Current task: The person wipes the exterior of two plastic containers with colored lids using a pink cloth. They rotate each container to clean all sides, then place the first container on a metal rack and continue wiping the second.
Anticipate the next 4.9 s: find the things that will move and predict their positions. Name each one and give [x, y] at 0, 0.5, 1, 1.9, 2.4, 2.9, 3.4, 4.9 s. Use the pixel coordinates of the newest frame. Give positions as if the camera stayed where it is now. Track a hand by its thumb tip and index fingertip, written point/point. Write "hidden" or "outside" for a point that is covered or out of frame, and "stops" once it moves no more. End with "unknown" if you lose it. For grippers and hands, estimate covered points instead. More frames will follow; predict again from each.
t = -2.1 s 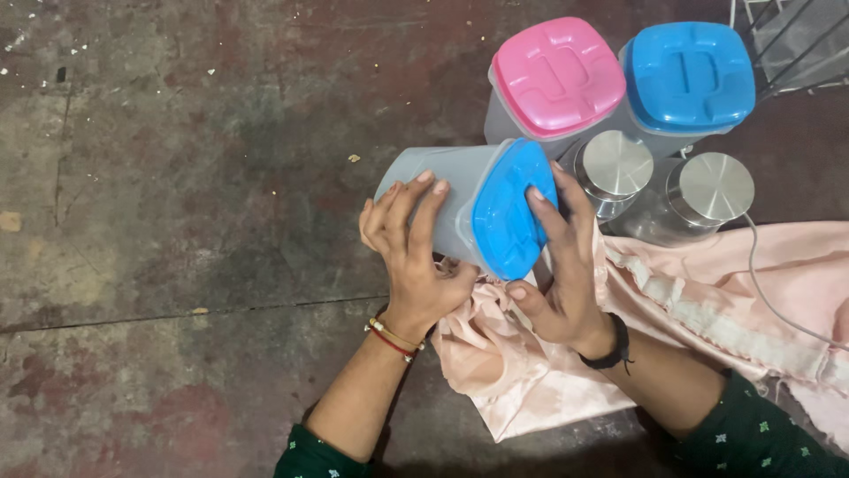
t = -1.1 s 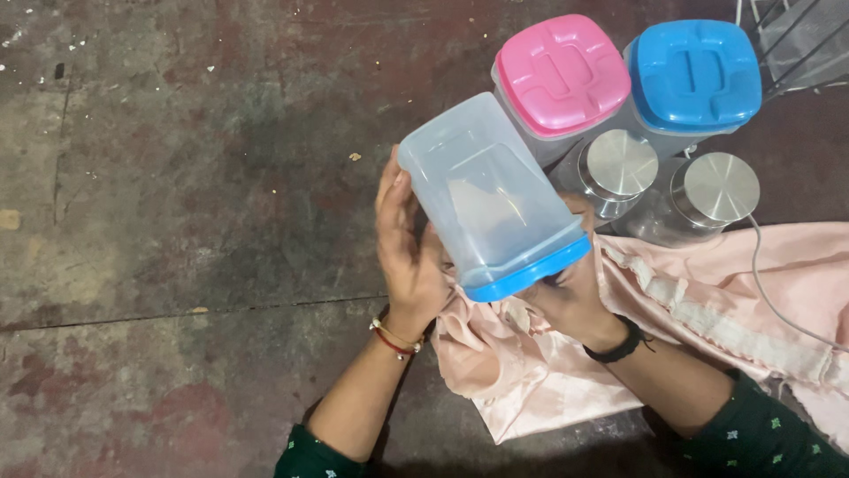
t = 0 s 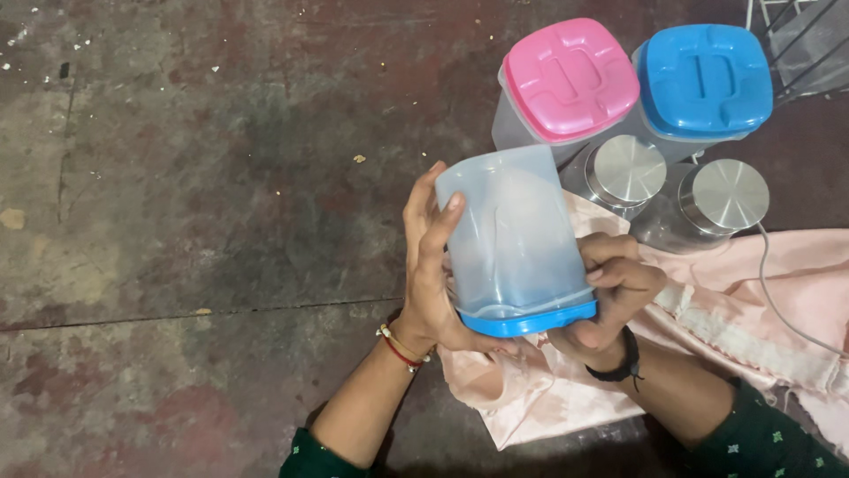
clear plastic container with blue lid: [515, 242] [513, 234] [514, 239] [522, 251] [506, 217] [459, 205] [500, 208] [486, 243]
pink satin cloth: [564, 372] [564, 372] [564, 372] [564, 372] [564, 372] [564, 372] [564, 372] [552, 355]
left hand: [519, 352]/[452, 201] [528, 349]/[440, 196] [533, 337]/[462, 204] [537, 355]/[506, 230] [515, 308]/[422, 175] [417, 247]/[421, 182] [483, 261]/[428, 167] [408, 239]/[468, 172]
right hand: [544, 312]/[598, 274] [591, 308]/[603, 260] [603, 314]/[591, 237] [606, 277]/[601, 281] [644, 249]/[606, 213] [489, 291]/[555, 214] [516, 266]/[563, 195] [547, 290]/[549, 257]

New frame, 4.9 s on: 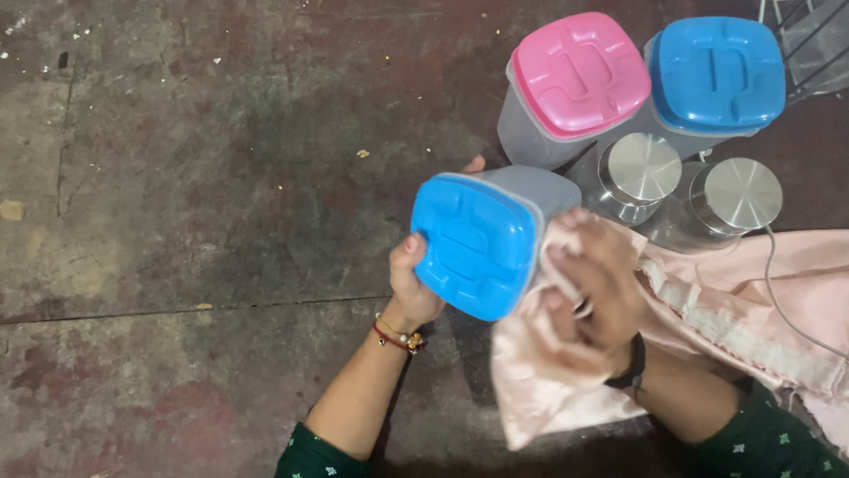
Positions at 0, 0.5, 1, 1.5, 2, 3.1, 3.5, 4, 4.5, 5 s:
clear plastic container with blue lid: [491, 239] [497, 253] [495, 253] [491, 232] [493, 201] [475, 203] [447, 189] [460, 191] [481, 212] [472, 229]
pink satin cloth: [557, 352] [558, 354] [550, 357] [551, 347] [547, 357] [550, 357] [531, 367] [531, 358] [540, 362] [560, 353]
left hand: [413, 233]/[473, 167] [426, 241]/[488, 183] [422, 239]/[490, 182] [361, 253]/[448, 175] [509, 272]/[469, 191] [489, 263]/[432, 179] [464, 240]/[408, 178] [478, 253]/[425, 174] [481, 271]/[449, 172] [426, 282]/[457, 211]
right hand: [552, 286]/[555, 253] [578, 264]/[582, 211] [562, 287]/[569, 226] [572, 251]/[577, 195] [545, 285]/[561, 236] [537, 270]/[540, 244] [489, 302]/[491, 243] [500, 284]/[509, 223] [526, 283]/[541, 217] [559, 259]/[526, 193]

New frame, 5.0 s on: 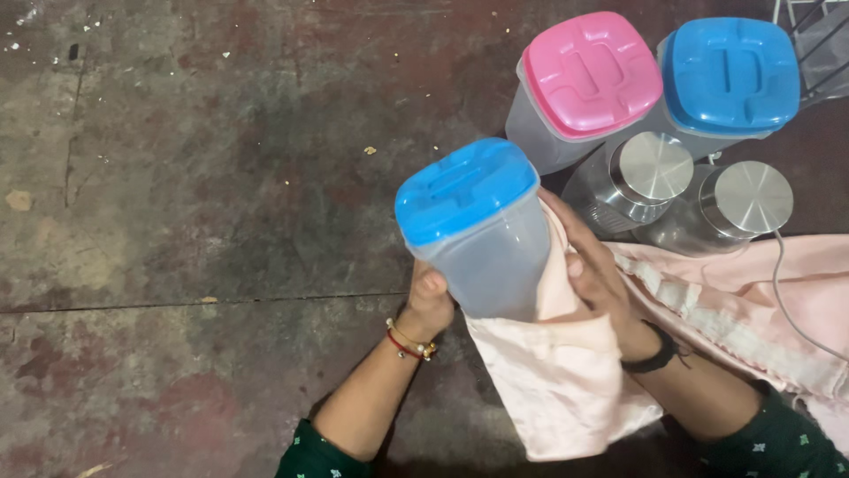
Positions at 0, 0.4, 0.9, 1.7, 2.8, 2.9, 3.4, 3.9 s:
clear plastic container with blue lid: [480, 226] [478, 227] [482, 226] [462, 183] [484, 213] [470, 207] [455, 202] [452, 190]
pink satin cloth: [568, 352] [604, 332] [610, 326] [544, 374] [560, 363] [553, 370] [549, 361] [559, 378]
left hand: [433, 278]/[465, 207] [435, 298]/[455, 218] [511, 287]/[470, 209] [504, 254]/[459, 200] [501, 294]/[475, 208] [487, 289]/[452, 197] [460, 275]/[422, 195] [462, 265]/[424, 199]
right hand: [568, 258]/[535, 190] [607, 291]/[518, 253] [581, 284]/[525, 240] [523, 283]/[522, 249] [552, 260]/[565, 213] [541, 273]/[540, 233] [548, 261]/[541, 222] [514, 291]/[489, 277]

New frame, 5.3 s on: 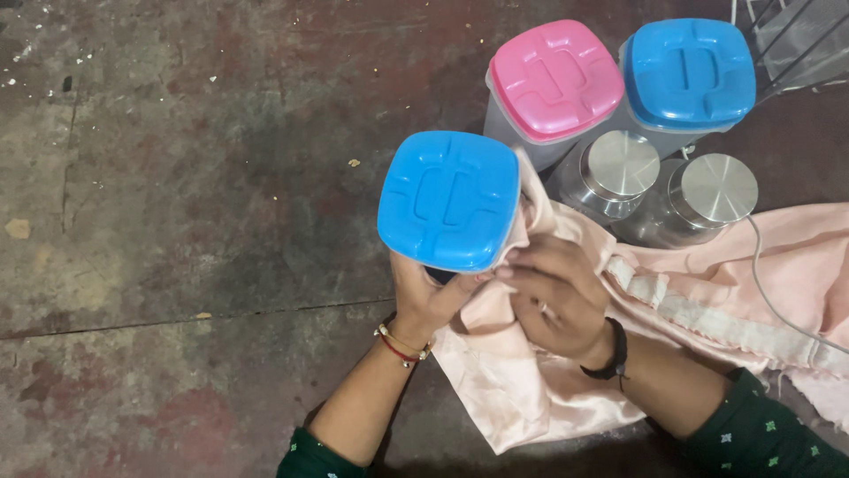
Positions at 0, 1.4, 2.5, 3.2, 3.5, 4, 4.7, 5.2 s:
clear plastic container with blue lid: [451, 203] [486, 203] [499, 216] [507, 211] [500, 218] [489, 229] [453, 255] [450, 220]
pink satin cloth: [533, 364] [584, 296] [529, 357] [531, 362] [535, 337] [535, 351] [547, 348] [546, 343]
left hand: [490, 270]/[456, 200] [491, 240]/[412, 175] [491, 259]/[479, 207] [498, 257]/[512, 222] [510, 249]/[526, 228] [493, 264]/[442, 206] [484, 316]/[460, 230] [461, 298]/[445, 230]
right hand: [518, 277]/[512, 268] [629, 254]/[672, 256] [522, 289]/[527, 230] [527, 305]/[515, 249] [553, 281]/[559, 209] [547, 284]/[568, 211] [551, 263]/[532, 197] [538, 275]/[541, 201]

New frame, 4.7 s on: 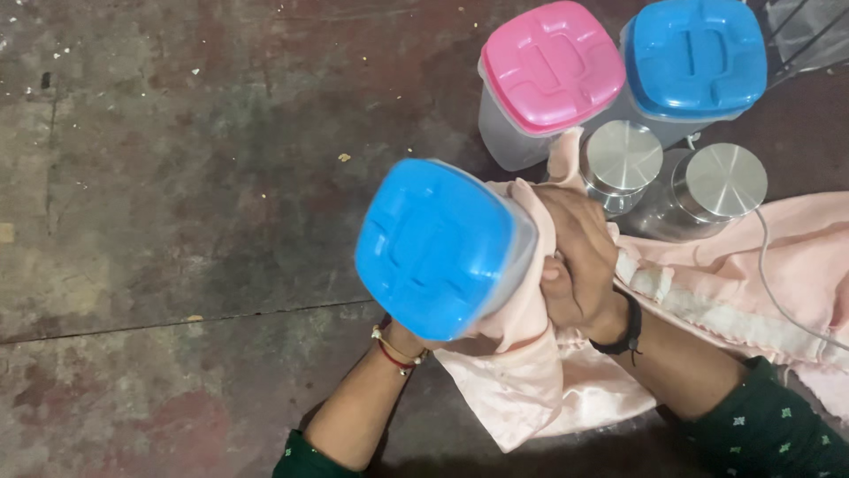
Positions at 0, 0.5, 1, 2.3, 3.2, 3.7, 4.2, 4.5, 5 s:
clear plastic container with blue lid: [447, 250] [443, 213] [435, 206] [384, 204] [399, 210] [409, 209] [402, 206] [422, 218] [420, 211]
pink satin cloth: [544, 348] [543, 341] [547, 345] [540, 354] [537, 347] [536, 352] [532, 358] [537, 348] [525, 350]
left hand: [481, 312]/[455, 222] [458, 293]/[441, 222] [377, 259]/[437, 217] [408, 274]/[422, 230] [413, 278]/[434, 234] [423, 286]/[437, 224] [409, 278]/[430, 222] [437, 269]/[442, 228] [443, 284]/[426, 222]
right hand: [548, 260]/[528, 189] [535, 271]/[538, 192] [503, 281]/[511, 195] [496, 267]/[497, 228] [502, 256]/[516, 200] [502, 261]/[521, 205] [499, 270]/[504, 234] [525, 243]/[530, 195] [520, 245]/[520, 213]

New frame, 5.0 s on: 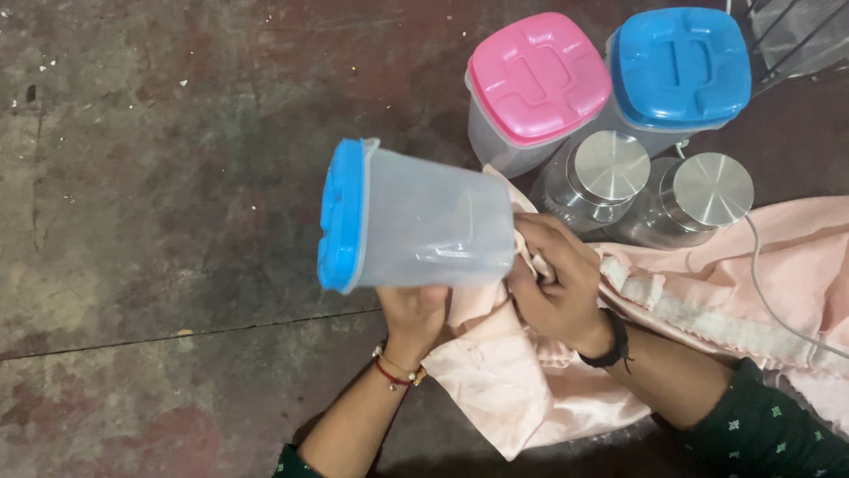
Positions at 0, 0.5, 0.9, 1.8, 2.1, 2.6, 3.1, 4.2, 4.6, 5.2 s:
clear plastic container with blue lid: [414, 219] [421, 212] [428, 229] [453, 255] [456, 281] [469, 300] [423, 248] [466, 278] [481, 333] [520, 260]
pink satin cloth: [520, 358] [518, 371] [520, 364] [532, 376] [576, 367] [606, 344] [558, 356] [549, 400] [589, 394] [582, 368]
left hand: [437, 292]/[420, 230] [465, 282]/[433, 221] [463, 316]/[423, 202] [489, 295]/[454, 217] [481, 287]/[453, 223] [477, 286]/[461, 240] [415, 241]/[451, 215] [390, 243]/[440, 201] [430, 261]/[446, 219] [513, 316]/[432, 230]
right hand: [514, 253]/[514, 221] [486, 291]/[483, 247] [532, 299]/[525, 214] [553, 313]/[541, 218] [580, 277]/[526, 220] [547, 251]/[497, 232] [529, 257]/[512, 216] [525, 341]/[552, 261] [574, 288]/[519, 237] [528, 262]/[523, 211]

